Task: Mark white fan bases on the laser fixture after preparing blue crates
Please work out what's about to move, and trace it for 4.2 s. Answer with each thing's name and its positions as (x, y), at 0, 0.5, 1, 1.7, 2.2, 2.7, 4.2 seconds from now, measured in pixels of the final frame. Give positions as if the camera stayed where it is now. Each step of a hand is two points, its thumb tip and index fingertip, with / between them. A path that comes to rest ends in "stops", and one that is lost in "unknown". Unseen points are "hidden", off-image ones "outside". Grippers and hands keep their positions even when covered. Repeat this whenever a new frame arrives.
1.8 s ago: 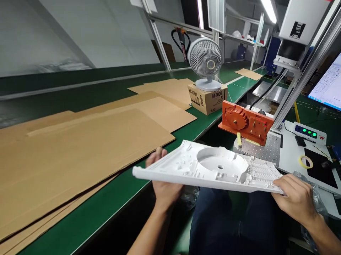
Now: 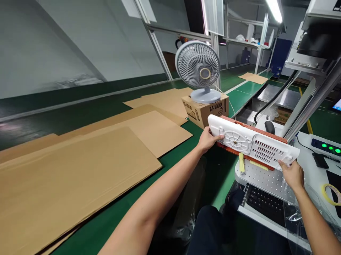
clear plastic bag: (304, 221) (304, 221) (304, 221) (304, 221) (304, 221) outside (225, 241)
left hand: (225, 135)/(215, 128) (225, 133)/(218, 130) (226, 149)/(213, 138) (216, 244)/(217, 232) (217, 243)/(218, 227) outside (209, 254)/(210, 236)
right hand: (280, 160)/(285, 160) (280, 159)/(284, 159) (288, 172)/(296, 164) (321, 251)/(316, 241) (310, 243)/(307, 240) outside (236, 248)/(239, 247)

